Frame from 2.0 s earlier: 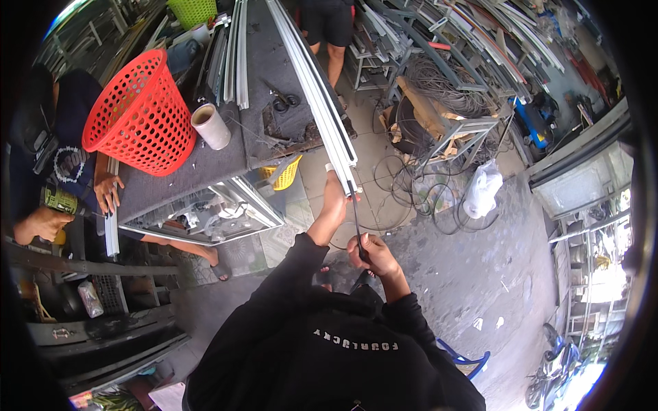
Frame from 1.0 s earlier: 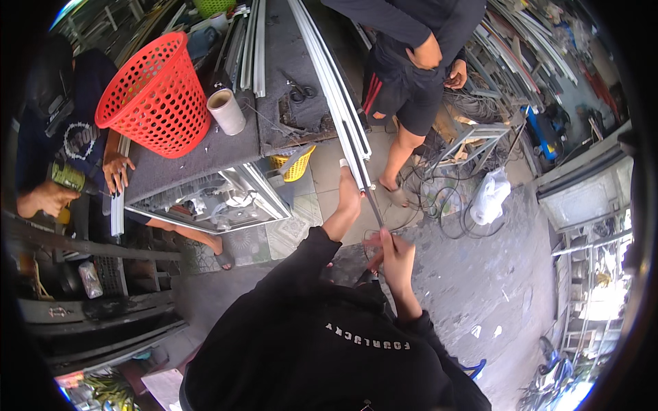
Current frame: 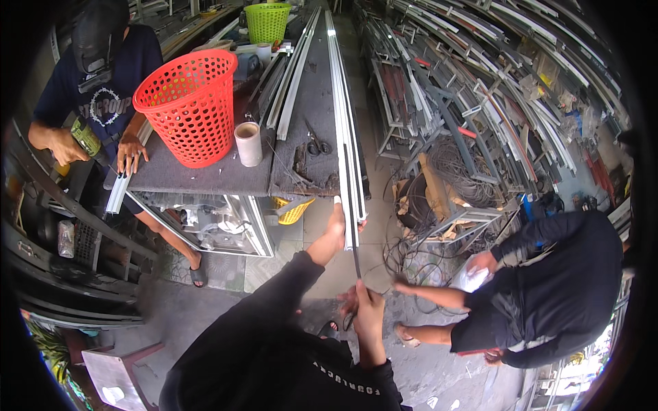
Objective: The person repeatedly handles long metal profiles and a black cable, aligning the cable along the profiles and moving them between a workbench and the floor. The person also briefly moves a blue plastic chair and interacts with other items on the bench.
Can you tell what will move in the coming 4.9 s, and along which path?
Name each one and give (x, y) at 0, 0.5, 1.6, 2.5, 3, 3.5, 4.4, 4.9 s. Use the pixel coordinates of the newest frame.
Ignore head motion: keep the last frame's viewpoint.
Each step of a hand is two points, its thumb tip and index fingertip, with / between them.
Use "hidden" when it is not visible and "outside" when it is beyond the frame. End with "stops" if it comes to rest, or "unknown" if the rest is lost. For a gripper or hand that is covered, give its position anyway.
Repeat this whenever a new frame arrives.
long black rubber seal strip: (359, 273) (355, 282) (354, 253) (352, 266) (354, 260) (354, 286) (357, 274) (358, 271)
right hand: (360, 279)/(348, 289) (357, 293)/(347, 304) (358, 249)/(343, 253) (359, 259)/(338, 275) (358, 261)/(344, 272) (360, 295)/(349, 302) (358, 279)/(347, 283) (357, 277)/(348, 279)

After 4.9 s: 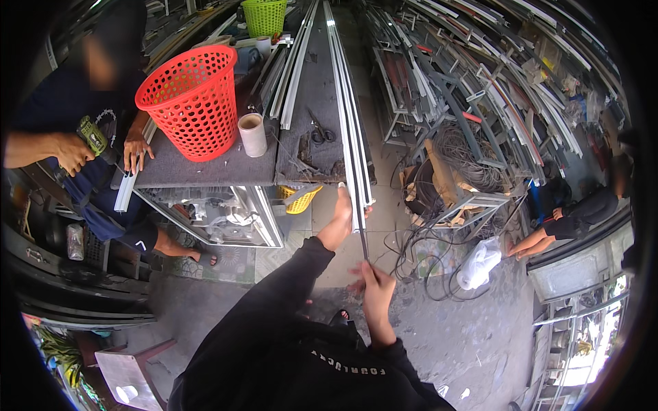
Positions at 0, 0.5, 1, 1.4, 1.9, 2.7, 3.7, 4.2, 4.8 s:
long black rubber seal strip: (366, 257) (368, 273) (367, 249) (366, 245) (378, 276) (383, 288) (425, 264) (430, 269) (431, 282)
left hand: (340, 184)/(369, 193) (342, 182)/(369, 192) (340, 184)/(368, 193) (337, 182)/(364, 193) (373, 283)/(381, 268) (410, 258)/(416, 276) (404, 252)/(412, 266) (406, 255)/(413, 267) (400, 255)/(406, 266)
right hand: (365, 263)/(356, 266) (372, 267)/(359, 279) (368, 255)/(357, 261) (361, 250)/(360, 251) (369, 279)/(371, 279) (445, 228)/(445, 230) (465, 245)/(465, 250) (461, 257)/(457, 259) (443, 257)/(439, 262)

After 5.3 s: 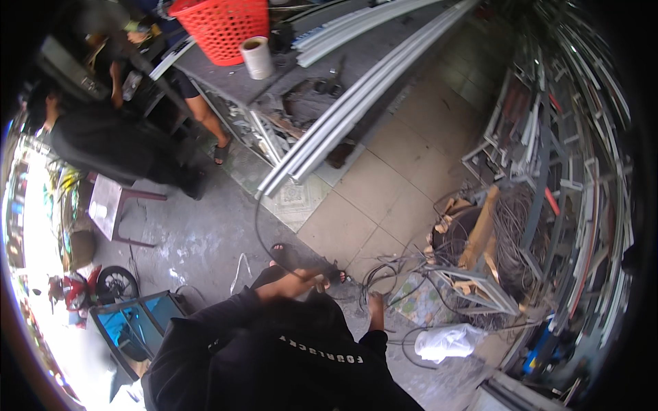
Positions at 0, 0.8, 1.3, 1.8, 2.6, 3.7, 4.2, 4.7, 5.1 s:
long black rubber seal strip: (300, 275) (276, 229) (273, 215) (266, 241) (275, 247) (285, 239) (297, 234) (287, 211) (316, 226)
left hand: (319, 278)/(325, 279) (296, 168)/(309, 188) (312, 158)/(328, 182) (318, 149)/(346, 172) (322, 150)/(350, 176) (326, 150)/(349, 181) (335, 156)/(356, 183) (328, 151)/(352, 174) (320, 139)/(348, 167)
right hand: (366, 292)/(368, 290) (270, 231)/(261, 236) (270, 211)/(260, 217) (266, 244)/(252, 247) (277, 243)/(266, 250) (277, 246)/(269, 253) (299, 230)/(289, 238) (289, 201)/(293, 207) (300, 240)/(314, 238)

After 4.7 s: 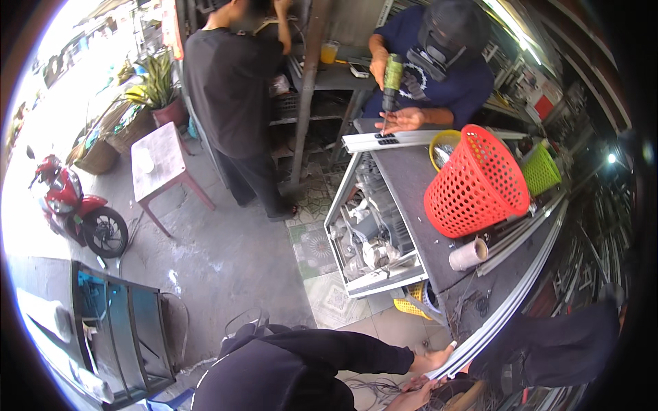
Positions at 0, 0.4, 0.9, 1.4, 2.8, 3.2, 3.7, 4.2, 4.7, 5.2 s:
long black rubber seal strip: (419, 383) (417, 390) (406, 387) (400, 400) (416, 380) (379, 370) (373, 364) (371, 365) (395, 395) (413, 401)
black-handled scissors: (483, 302) (483, 302) (483, 302) (483, 302) (483, 302) (488, 295) (498, 332) (396, 410) (427, 393) (445, 396)
left hand: (453, 345)/(450, 361) (458, 339)/(458, 362) (454, 340)/(455, 364) (452, 343)/(452, 367) (443, 338)/(446, 364) (393, 347)/(389, 357) (362, 401)/(361, 397) (394, 384)/(396, 377) (428, 407)/(428, 406) (447, 410)/(446, 410)
right hand: (430, 381)/(422, 381) (403, 396)/(405, 395) (414, 381)/(402, 380) (390, 405)/(381, 402) (425, 379)/(416, 376) (482, 304)/(481, 309) (496, 343)/(491, 346) (394, 405)/(395, 406) (423, 404)/(425, 397) (439, 406)/(443, 402)

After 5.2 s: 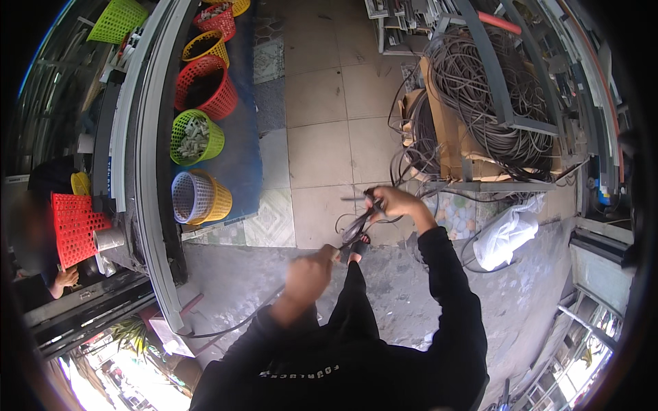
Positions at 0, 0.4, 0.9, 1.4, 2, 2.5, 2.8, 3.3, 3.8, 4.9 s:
long black rubber seal strip: (347, 241) (359, 244) (337, 292) (319, 232) (313, 238) (333, 264) (297, 253) (228, 304) stops
black-handled scissors: (364, 197) (375, 205) (488, 103) (427, 205) (367, 179) (375, 184) (405, 195) (375, 259) (130, 239) (139, 213)
left hand: (331, 258)/(331, 258) (344, 273)/(345, 267) (261, 348)/(276, 345) (256, 299)/(281, 315) (241, 338)/(266, 345) (258, 349)/(277, 358) (255, 293)/(270, 299) (283, 316)/(280, 297) (146, 332)/(141, 323) (176, 257)/(202, 259)
right hand: (369, 219)/(371, 206) (371, 222)/(371, 214) (478, 112)/(487, 115) (422, 201)/(430, 201) (375, 192)/(377, 172) (381, 189)/(382, 190) (408, 198)/(410, 200) (366, 252)/(376, 261) (137, 248)/(147, 242) (197, 328)/(201, 328)

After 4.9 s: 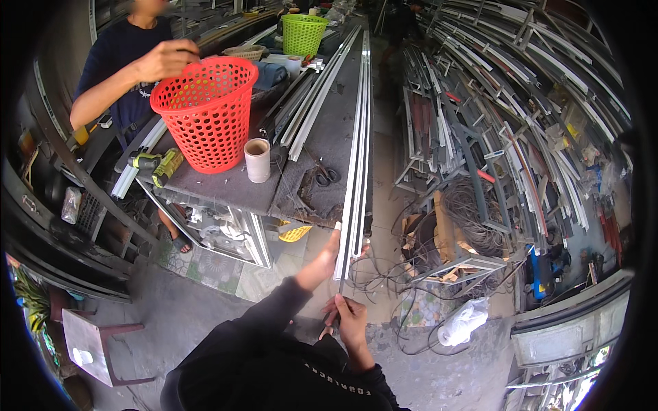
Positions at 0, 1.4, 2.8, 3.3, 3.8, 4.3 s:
long black rubber seal strip: (338, 296) (336, 309) (336, 291) (341, 282) (341, 287) (345, 288)
right hand: (338, 295)/(327, 303) (337, 307)/(321, 319) (342, 287)/(330, 302) (346, 275)/(330, 286) (346, 274)/(329, 281) (347, 271)/(333, 281)

